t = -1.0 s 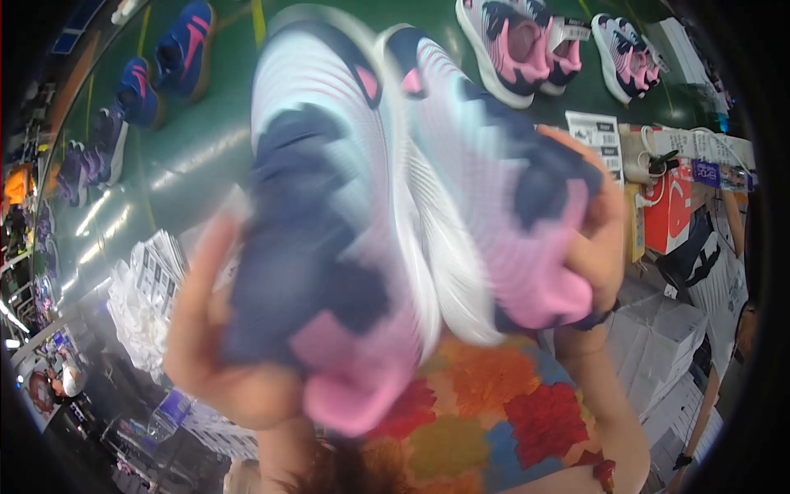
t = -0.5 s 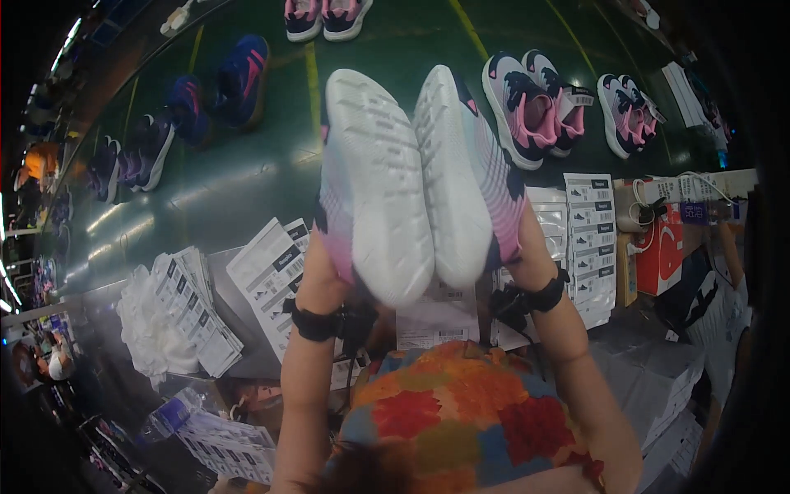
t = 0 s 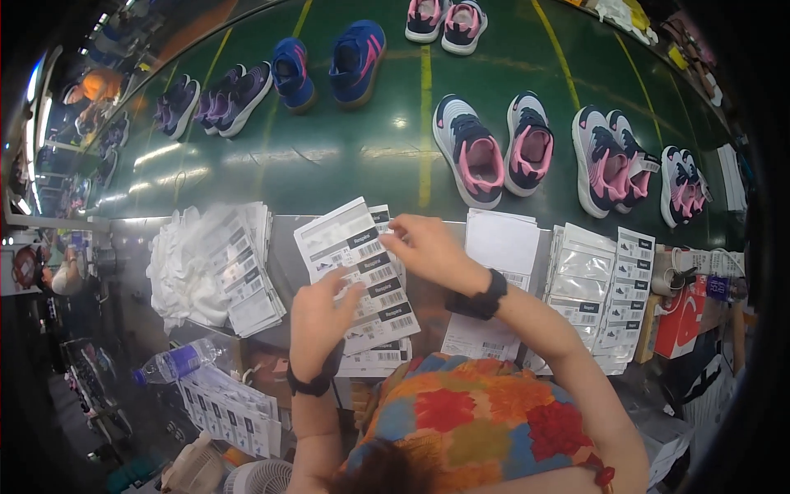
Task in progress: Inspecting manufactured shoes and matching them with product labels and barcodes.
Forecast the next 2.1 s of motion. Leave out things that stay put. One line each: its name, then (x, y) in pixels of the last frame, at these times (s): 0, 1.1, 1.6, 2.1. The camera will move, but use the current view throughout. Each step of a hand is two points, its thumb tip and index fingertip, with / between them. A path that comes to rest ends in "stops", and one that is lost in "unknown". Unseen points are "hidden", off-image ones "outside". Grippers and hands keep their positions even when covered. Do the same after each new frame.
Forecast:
sheet of barcode shoe labels: (360, 274) (455, 256) (485, 246) (353, 274)
single barcode shoe label: (344, 251) (412, 232) (444, 208) (600, 150)
left hand: (364, 293)/(350, 275) (334, 303)/(301, 257) (418, 270)/(408, 244) (302, 269)/(284, 252)
right hand: (389, 242)/(394, 229) (464, 227)/(458, 221) (490, 233)/(508, 197) (604, 150)/(609, 144)

